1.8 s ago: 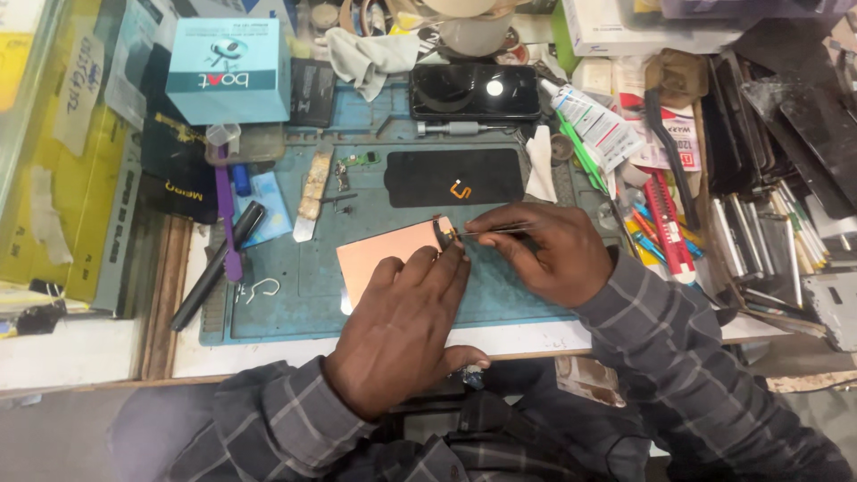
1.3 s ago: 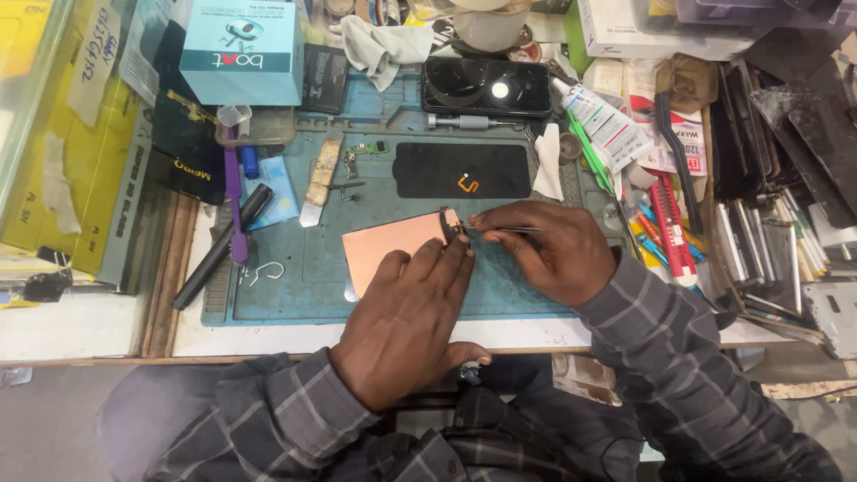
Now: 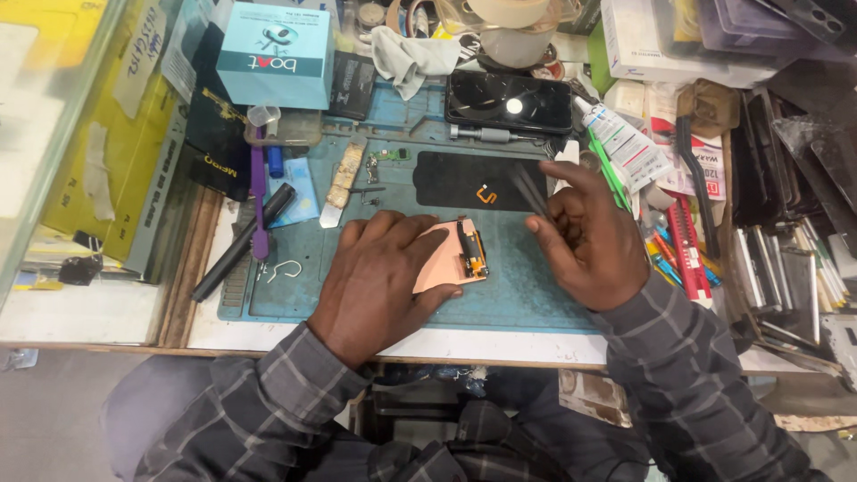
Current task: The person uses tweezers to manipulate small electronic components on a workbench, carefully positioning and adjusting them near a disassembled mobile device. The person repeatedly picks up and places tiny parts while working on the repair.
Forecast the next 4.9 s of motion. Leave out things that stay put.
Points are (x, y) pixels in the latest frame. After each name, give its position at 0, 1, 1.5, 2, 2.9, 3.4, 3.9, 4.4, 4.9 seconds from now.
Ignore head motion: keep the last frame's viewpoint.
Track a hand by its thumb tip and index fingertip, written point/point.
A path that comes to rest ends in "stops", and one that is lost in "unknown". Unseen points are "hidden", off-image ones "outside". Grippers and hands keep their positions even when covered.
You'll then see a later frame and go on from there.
metal tweezers: (534, 198) (524, 244) (523, 242) (526, 241) (553, 225) (543, 226) (527, 243) (525, 247) (522, 254)
copper-backed phone display panel: (431, 258) (432, 260) (429, 261) (423, 264) (420, 263) (407, 249) stops
thin black strip: (367, 189) (367, 189) (367, 189) (367, 193) (475, 280) stops
tiny flex cable component: (374, 202) (374, 202) (374, 202) (374, 202) (491, 321) (483, 299) stops
left hand: (453, 296)/(442, 232) (443, 288)/(439, 240) (427, 273)/(423, 229) (350, 210)/(350, 190) (479, 317)/(474, 311) (466, 296)/(465, 290) (483, 327)/(475, 289) (494, 351)/(475, 288) (491, 384)/(470, 290)
right hand: (535, 220)/(551, 165) (524, 253)/(527, 242) (523, 251)/(530, 239) (523, 250)/(531, 237) (538, 213)/(552, 208) (545, 222)/(551, 213) (524, 243)/(532, 228) (520, 250)/(528, 237) (513, 262)/(524, 248)

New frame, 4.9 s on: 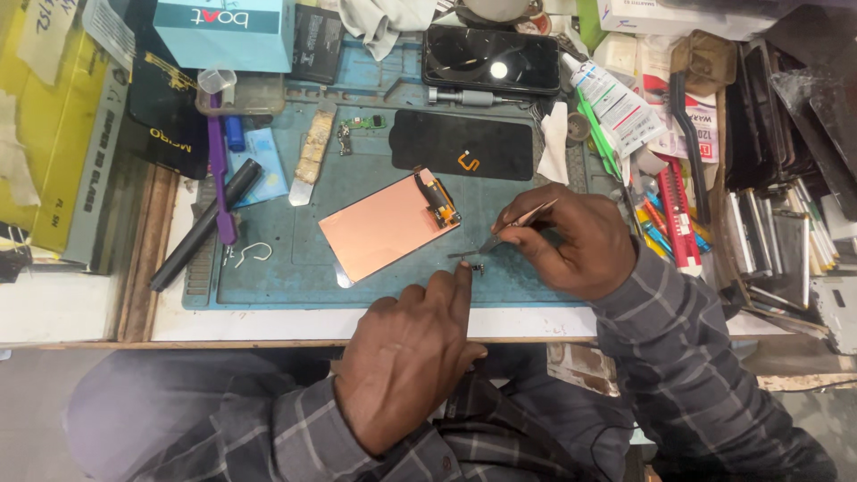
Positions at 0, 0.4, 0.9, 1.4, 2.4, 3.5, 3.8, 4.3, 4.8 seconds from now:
metal tweezers: (516, 224) (509, 226) (502, 227) (494, 231) (510, 220) (518, 224) (524, 221) (525, 214) (523, 222)
left hand: (481, 360)/(459, 264) (476, 357)/(459, 262) (434, 320)/(458, 262) stops
right hand: (505, 233)/(517, 217) (502, 232)/(514, 215) (496, 234)/(504, 219) (491, 236)/(500, 220) (499, 230)/(507, 216) (505, 230)/(512, 219) (509, 228)/(520, 218) (516, 213)/(522, 209) (508, 230)/(514, 220)

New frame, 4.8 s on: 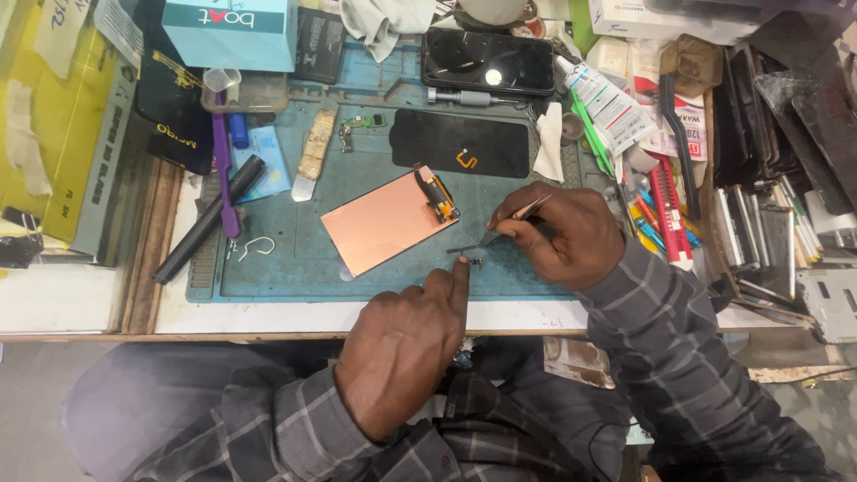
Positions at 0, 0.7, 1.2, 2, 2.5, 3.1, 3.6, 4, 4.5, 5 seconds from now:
metal tweezers: (516, 218) (518, 212) (515, 216) (507, 222) (500, 227) (496, 228) (489, 231) (486, 234) (505, 219) (495, 227)
left hand: (429, 316)/(453, 259) (453, 338)/(453, 260) (460, 347)/(452, 259) (458, 334)/(455, 259) (460, 334)/(454, 260) (443, 320)/(454, 257) (435, 317)/(455, 256) stops
right hand: (501, 227)/(507, 217) (514, 207)/(519, 203) (502, 222)/(509, 213) (499, 226)/(508, 214) (496, 230)/(500, 221) (492, 231)/(498, 222) (485, 235)/(488, 224) (482, 237)/(483, 227) (495, 222)/(495, 216) (488, 232)/(495, 222)

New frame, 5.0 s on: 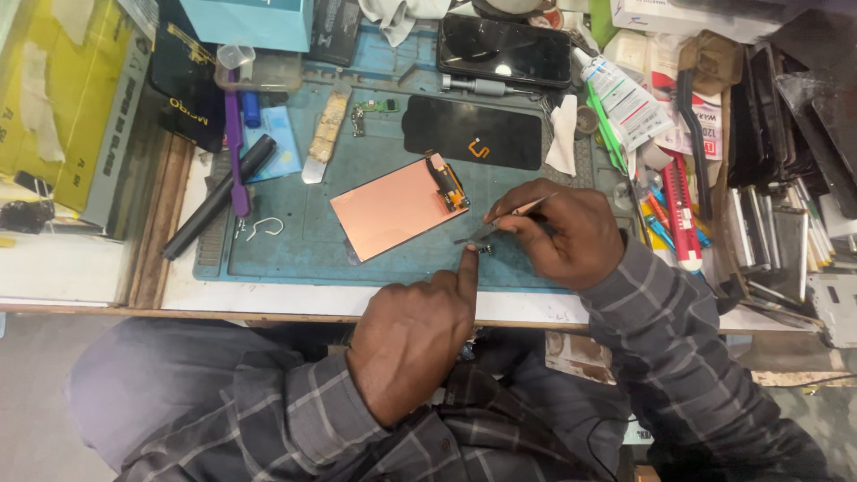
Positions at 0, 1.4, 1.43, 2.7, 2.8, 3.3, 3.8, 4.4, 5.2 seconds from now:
metal tweezers: (509, 217) (522, 210) (526, 207) (500, 224) (498, 226) (514, 212) (508, 218) (527, 202) (511, 213)
right hand: (501, 222)/(509, 213) (516, 209)/(522, 205) (517, 207)/(522, 204) (497, 227)/(496, 219) (495, 231)/(494, 220) (509, 210)/(512, 206) (498, 220)/(506, 211) (515, 206)/(519, 200) (505, 213)/(514, 209)

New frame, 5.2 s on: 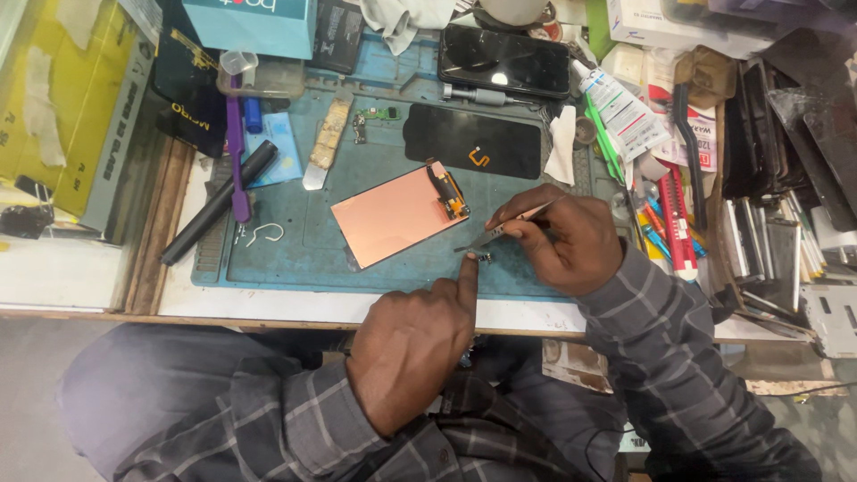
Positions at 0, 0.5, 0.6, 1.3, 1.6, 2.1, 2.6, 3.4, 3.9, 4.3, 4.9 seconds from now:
metal tweezers: (512, 224) (505, 226) (501, 228) (523, 214) (515, 218) (526, 213) (522, 216) (530, 227) (518, 235) (513, 233) (528, 179)
left hand: (439, 318)/(464, 256) (439, 317)/(464, 257) (440, 317)/(463, 257) (443, 318)/(465, 256) (463, 328)/(467, 257) (466, 339)/(467, 258) (467, 341)/(467, 257) (479, 347)/(469, 258) (481, 351)/(470, 258) stops
right hand: (506, 224)/(515, 220) (502, 228)/(507, 221) (498, 231)/(502, 223) (521, 209)/(524, 206) (508, 221)/(511, 218) (523, 206)/(523, 207) (510, 218)/(515, 213) (515, 243)/(517, 234) (502, 270)/(501, 247) (493, 262)/(504, 242) (532, 194)/(524, 168)

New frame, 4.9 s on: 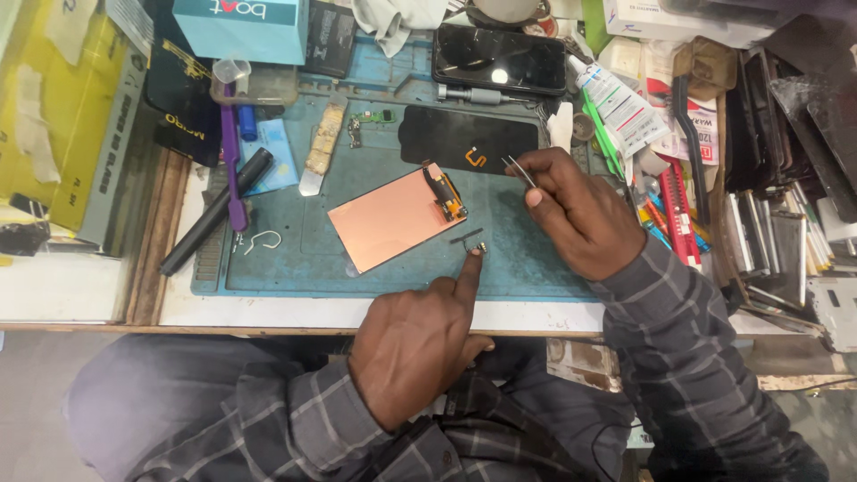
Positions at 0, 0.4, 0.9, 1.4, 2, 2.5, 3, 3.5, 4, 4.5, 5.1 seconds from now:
metal tweezers: (525, 178) (556, 175) (570, 233) (564, 219) (553, 212) (552, 222) stops
right hand: (529, 193)/(521, 166) (552, 189)/(562, 134) (569, 208)/(547, 196) (521, 241)/(506, 227) (516, 242)/(511, 232) (517, 248)/(511, 235) stops

